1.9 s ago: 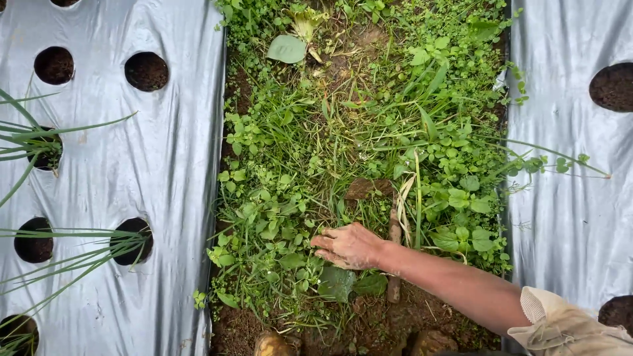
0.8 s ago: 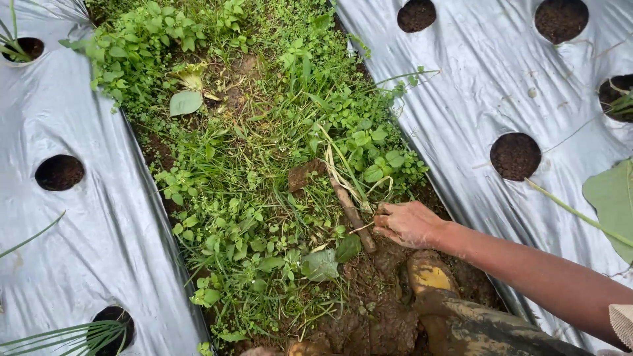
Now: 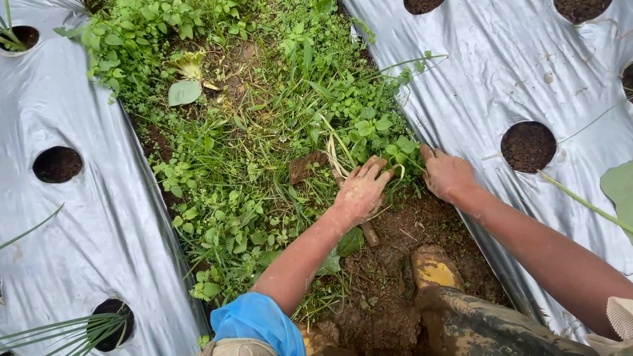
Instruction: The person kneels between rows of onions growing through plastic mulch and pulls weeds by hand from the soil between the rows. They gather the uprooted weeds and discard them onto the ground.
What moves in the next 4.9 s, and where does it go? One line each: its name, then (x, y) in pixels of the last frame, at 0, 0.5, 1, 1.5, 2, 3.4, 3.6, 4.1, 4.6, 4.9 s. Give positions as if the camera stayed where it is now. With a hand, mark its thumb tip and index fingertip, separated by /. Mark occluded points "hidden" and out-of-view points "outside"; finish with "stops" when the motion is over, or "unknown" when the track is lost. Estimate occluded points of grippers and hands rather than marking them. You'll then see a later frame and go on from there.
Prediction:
wilted pale onion stalk: (341, 160) (341, 160) (341, 160) (341, 160) (341, 160) (341, 160) (341, 160) (341, 160) (344, 174) (347, 177)
left hand: (382, 198)/(390, 177) (374, 207)/(380, 192) (383, 212)/(395, 197) (382, 197)/(394, 177) (370, 193)/(374, 184) (372, 211)/(383, 202) (372, 212)/(382, 202) (370, 215)/(379, 202) (367, 221)/(377, 205) (365, 227)/(375, 209)
right hand: (424, 176)/(423, 155) (423, 171)/(420, 166) (426, 185)/(417, 161) (425, 191)/(420, 184) (413, 179)/(416, 162) (410, 194)/(403, 185) (416, 193)/(412, 189) (406, 197)/(405, 195) (405, 187)/(402, 185) (409, 223)/(400, 219)

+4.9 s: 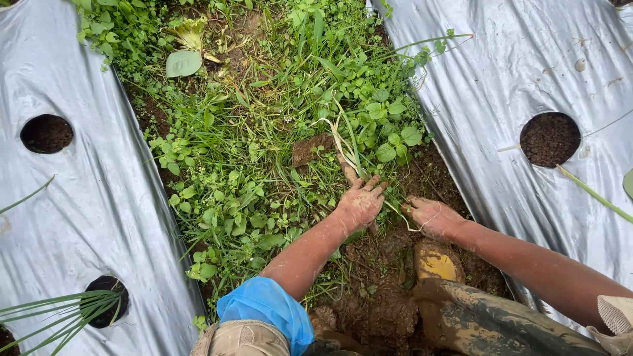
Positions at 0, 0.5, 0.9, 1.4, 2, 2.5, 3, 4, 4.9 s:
wilted pale onion stalk: (355, 164) (356, 165) (356, 165) (356, 165) (356, 165) (356, 165) (364, 175) (354, 194) (359, 177)
broad-leaved weed sprig: (398, 144) (398, 144) (398, 144) (399, 149) (412, 152) (413, 171) (398, 169) stops
bunch of pulled weeds and grass: hidden hidden hidden hidden hidden hidden (382, 208) (323, 233) (335, 253)
left hand: (371, 216)/(382, 198) (367, 215)/(375, 200) (367, 211)/(373, 201) (367, 215)/(374, 201) (363, 217)/(372, 204) (364, 219)/(370, 207) (363, 214)/(366, 209) (316, 239)/(317, 229) (332, 224)/(338, 207)
right hand: (416, 214)/(407, 209) (403, 193)/(403, 188) (402, 180)/(402, 178) (407, 177)/(406, 177) (400, 194)/(391, 178) (399, 207)/(396, 200) (397, 217)/(396, 213) (336, 252)/(335, 244) (360, 188)/(369, 183)

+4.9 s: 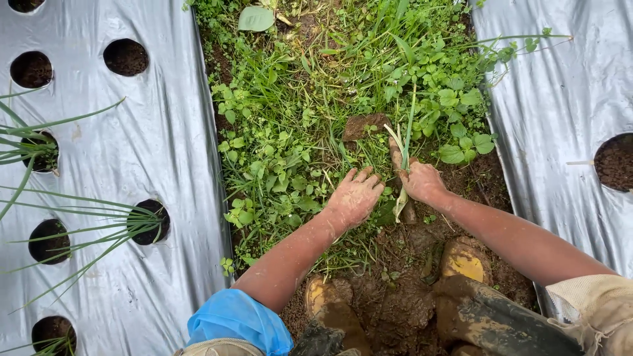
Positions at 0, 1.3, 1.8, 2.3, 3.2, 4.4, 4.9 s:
small hand hoe with muddy wooden handle: (398, 158) (419, 146) (472, 134) stops
wilted pale onion stalk: (405, 163) (348, 176) stops
left hand: (372, 201)/(381, 186) (378, 210)/(377, 202) (388, 207)/(390, 200) (387, 206)/(393, 198) (381, 201)/(388, 188) stops
right hand: (402, 176)/(411, 173) (419, 183)/(431, 178) (462, 169)/(481, 161) (426, 179)/(436, 184) (423, 178)/(427, 181) (417, 179)/(430, 189) (424, 174)/(416, 164)

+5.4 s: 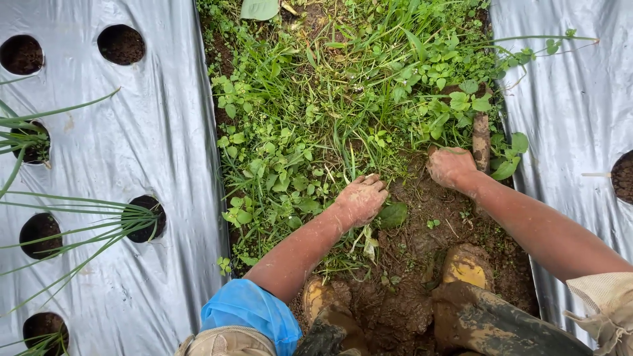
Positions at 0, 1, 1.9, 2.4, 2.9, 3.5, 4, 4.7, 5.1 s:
left hand: (379, 208)/(385, 194) (376, 208)/(380, 196) (372, 209)/(374, 198) (371, 208)/(373, 199) (369, 208)/(372, 198) (366, 210)/(369, 197) (366, 210)/(369, 198) (364, 208)/(365, 198) (362, 200)/(361, 192)
right hand: (435, 166)/(441, 173) (420, 197)/(432, 204) (423, 169)/(429, 166) (410, 195)/(424, 198) (393, 221)/(407, 226) (388, 177)/(393, 178) (398, 196)/(398, 195) (390, 228)/(397, 230) (392, 189)/(387, 172)

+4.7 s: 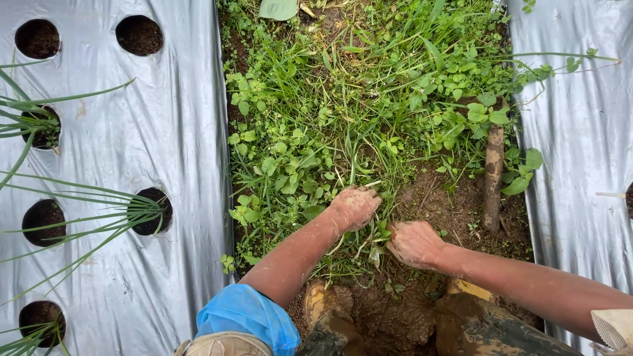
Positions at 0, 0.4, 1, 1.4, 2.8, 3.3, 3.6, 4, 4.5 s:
left hand: (372, 213)/(374, 204) (370, 205)/(370, 198) (374, 200)/(374, 186) (376, 215)/(374, 208) (373, 224)/(374, 215) (377, 211)/(375, 201) (377, 211)/(375, 201) (373, 216)/(371, 203) (373, 216)/(371, 204)
right hand: (398, 235)/(405, 238) (402, 195)/(398, 178) (391, 182)/(394, 188) (398, 216)/(392, 213) (412, 189)/(413, 191) (409, 190)/(416, 192) (407, 219)/(419, 229) (405, 178)/(412, 171) (405, 186)/(414, 192)

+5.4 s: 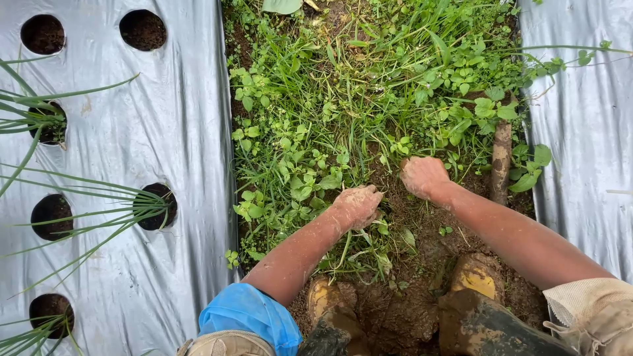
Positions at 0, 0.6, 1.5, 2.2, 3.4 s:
right hand: (406, 174)/(416, 179) (402, 169)/(421, 164) (411, 174)/(429, 177) (404, 199)/(414, 202) (399, 182)/(407, 186)

